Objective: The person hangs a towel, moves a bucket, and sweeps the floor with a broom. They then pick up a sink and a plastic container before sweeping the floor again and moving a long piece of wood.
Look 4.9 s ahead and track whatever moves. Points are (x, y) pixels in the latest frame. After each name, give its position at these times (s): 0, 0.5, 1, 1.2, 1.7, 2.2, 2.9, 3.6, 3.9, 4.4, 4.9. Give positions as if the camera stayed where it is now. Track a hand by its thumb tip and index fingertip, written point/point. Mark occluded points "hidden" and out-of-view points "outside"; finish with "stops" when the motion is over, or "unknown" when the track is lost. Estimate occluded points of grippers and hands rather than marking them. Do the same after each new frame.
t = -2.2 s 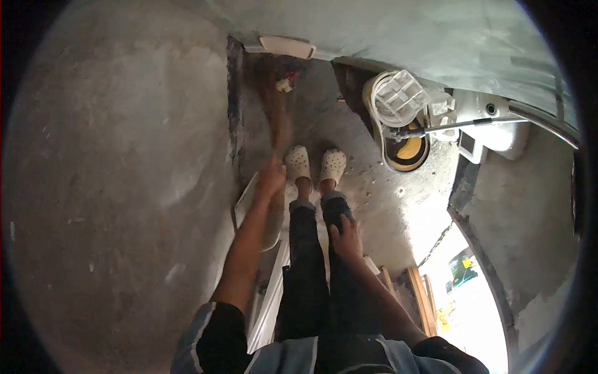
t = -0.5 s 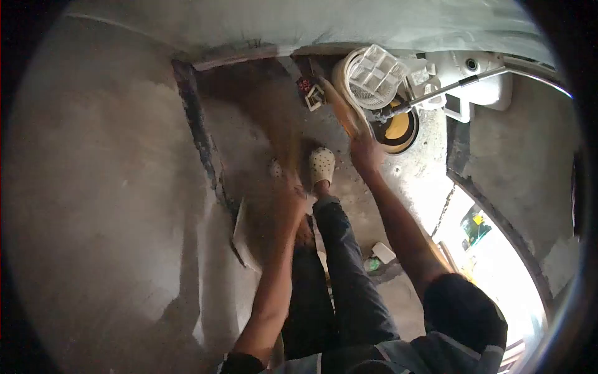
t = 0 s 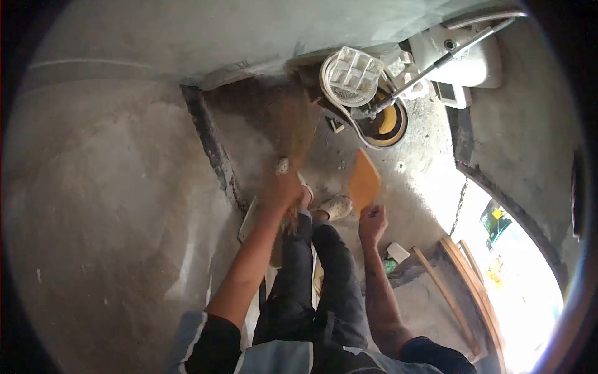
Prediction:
stick broom: (295, 154) (242, 150) (246, 190) (312, 200) (337, 202) (296, 176) (375, 215) (385, 212) (370, 231) (422, 194) (372, 266)
beige square tray: (363, 181) (384, 225) (388, 233) (390, 230) (399, 236) (400, 242) (419, 217) (373, 193) (352, 213) (331, 194) (350, 182)
clear plastic compartment tray: (356, 72) (356, 72) (356, 72) (356, 72) (356, 72) (356, 72) (356, 72) (356, 72) (356, 72) (360, 80) (431, 161)
left hand: (295, 179)/(290, 164) (258, 158)/(252, 151) (269, 205)/(257, 191) (318, 216)/(309, 203) (338, 225)/(336, 213) (312, 195)/(304, 182) (369, 236)/(368, 217) (400, 131)/(387, 128) (361, 61)/(369, 48) (366, 59)/(365, 56) (436, 162)/(424, 155)
right hand: (369, 205)/(373, 209) (386, 246)/(388, 250) (391, 257)/(393, 261) (394, 257)/(396, 259) (404, 264)/(405, 268) (406, 270)/(408, 273) (434, 254)/(432, 259) (407, 206)/(401, 200) (391, 218)/(382, 213) (386, 216)/(377, 211) (408, 230)/(395, 224)

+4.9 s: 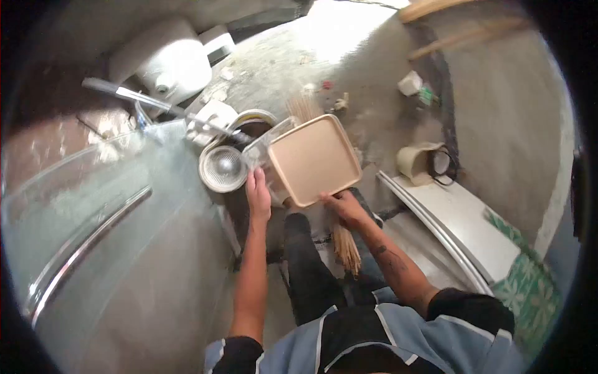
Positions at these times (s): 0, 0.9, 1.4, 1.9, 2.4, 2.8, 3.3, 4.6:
stick broom: (342, 236) (426, 165) (424, 160) (389, 164) (351, 181) (354, 168) (375, 147) (365, 173)
beige square tray: (315, 160) (415, 103) (434, 104) stops
clear plastic compartment tray: (263, 157) (444, 83) (461, 85) hidden hidden hidden hidden hidden
spin mop bucket: (235, 154) (235, 154) (235, 154) (235, 154) (235, 154) (235, 154) (240, 152) (292, 224)
left hand: (258, 167)/(258, 163) (455, 99)/(443, 90) (376, 116)/(365, 115) (249, 190)/(240, 199) (248, 190)/(249, 196) (270, 172)/(274, 176) (259, 154)/(261, 158) (307, 240)/(306, 241)
right hand: (323, 191)/(322, 192) (422, 178)/(418, 180) (422, 180)/(418, 173) (399, 196)/(402, 170) (359, 204)/(361, 204) (365, 191)/(369, 190) (392, 177)/(394, 173) (388, 194)/(390, 189)

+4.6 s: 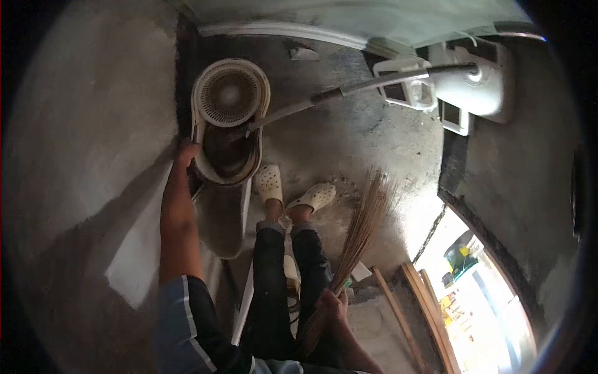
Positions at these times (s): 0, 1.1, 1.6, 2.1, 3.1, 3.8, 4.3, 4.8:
stick broom: (350, 257) (356, 260) (365, 260) (352, 140) (355, 138) (335, 116) (347, 169) (354, 225)
spin mop bucket: (230, 122) (218, 116) stops
mop with metal handle: (346, 91) (334, 46) (111, 181) (107, 221) (102, 208) (311, 30) (311, 30) (284, 14)
grey broken shard: (304, 54) (304, 54) (304, 54) (304, 54) (336, 88) (356, 132) stops
left hand: (202, 142)/(198, 140) (357, 54)/(309, 9) (126, 169)/(124, 164) (97, 199)/(117, 212) (87, 189)/(109, 192) (336, 148)/(320, 155) (339, 195)/(327, 171) (267, 51)/(274, 41)
right hand: (327, 288)/(329, 289) (337, 282)/(337, 279) (349, 277)/(348, 276) (341, 160)/(342, 144) (355, 148)/(349, 149) (333, 184)/(338, 169) (350, 232)/(340, 222) (339, 254)/(336, 244)

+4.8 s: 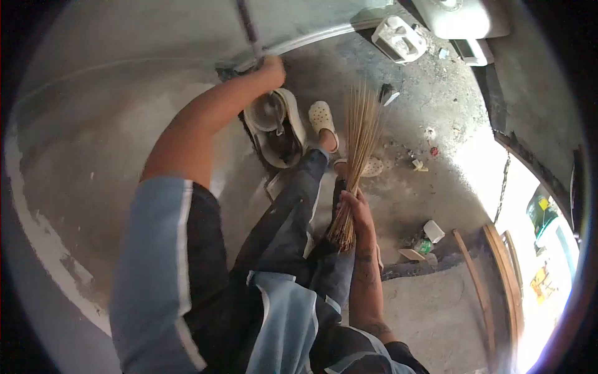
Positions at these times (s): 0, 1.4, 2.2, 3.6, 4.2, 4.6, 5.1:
stick broom: (355, 168) (326, 144) (365, 118) (403, 79) (388, 95) (372, 102) (388, 104)
white plastic jug: (399, 39) (399, 39) (399, 39) (410, 182) (420, 144) (423, 147) (411, 166)
left hand: (260, 85)/(263, 76) (333, 162)/(326, 154) (359, 142)/(361, 123) (397, 87)/(398, 73) (376, 104)/(376, 91) (366, 111)/(367, 94) (379, 110)/(389, 96)
right hand: (345, 190)/(347, 186) (336, 181)/(334, 175) (428, 149)/(430, 148) (402, 184)/(407, 193) (412, 161)/(412, 167) (415, 162)/(417, 166) (401, 178)/(404, 181)

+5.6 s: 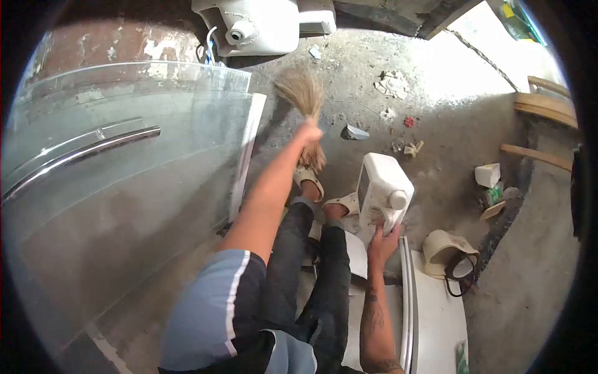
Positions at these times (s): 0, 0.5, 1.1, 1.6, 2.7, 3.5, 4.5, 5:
stick broom: (309, 114) (265, 100) (306, 73) (341, 76) (369, 79) (359, 167) (399, 209) (380, 144)
white plastic jug: (385, 192) (368, 148) (361, 92) (384, 121) (374, 230) stops
left hand: (313, 132)/(307, 118) (274, 110)/(268, 100) (300, 89)/(307, 69) (331, 87)/(340, 67) (362, 89)/(372, 69) (360, 183)/(363, 166) (403, 230)/(396, 223) (398, 160)/(390, 163)
right hand: (382, 218)/(389, 216) (365, 174)/(376, 171) (357, 116)/(370, 117) (377, 136)/(386, 141) (372, 243)/(377, 249) (371, 174)/(354, 173) (415, 229)/(401, 226) (464, 289)/(479, 255)

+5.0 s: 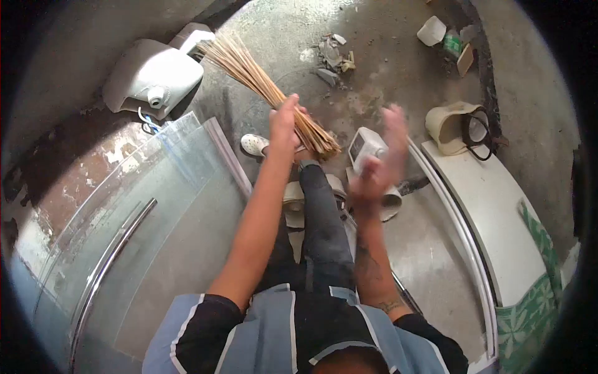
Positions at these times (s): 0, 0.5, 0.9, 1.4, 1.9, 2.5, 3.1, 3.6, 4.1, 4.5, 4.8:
stick broom: (274, 95) (330, 122) (329, 128) (333, 135) (343, 136) (352, 143) (287, 137) (366, 88) (321, 148) (392, 130) (353, 118)
thin wire strand: hidden hidden (285, 76) (283, 76) (299, 81) (304, 91) hidden hidden hidden hidden hidden
left hand: (296, 94)/(295, 100) (344, 145)/(326, 128) (280, 96)/(259, 82) (274, 94)/(271, 91) (285, 91)/(282, 90) (288, 108)/(284, 99) (210, 146)/(206, 145) (254, 149)/(234, 145) (293, 170)/(286, 163) (320, 163)/(316, 158) (329, 159)/(325, 155)
right hand: (373, 155)/(388, 112) (354, 159)/(350, 149) (304, 152)/(308, 150) (324, 158)/(325, 161) (340, 155)/(341, 161) (343, 160)/(339, 163) (292, 158)/(290, 163) (378, 96)/(378, 101) (338, 154)/(333, 152) (393, 141)/(389, 140) (363, 128)/(357, 124)

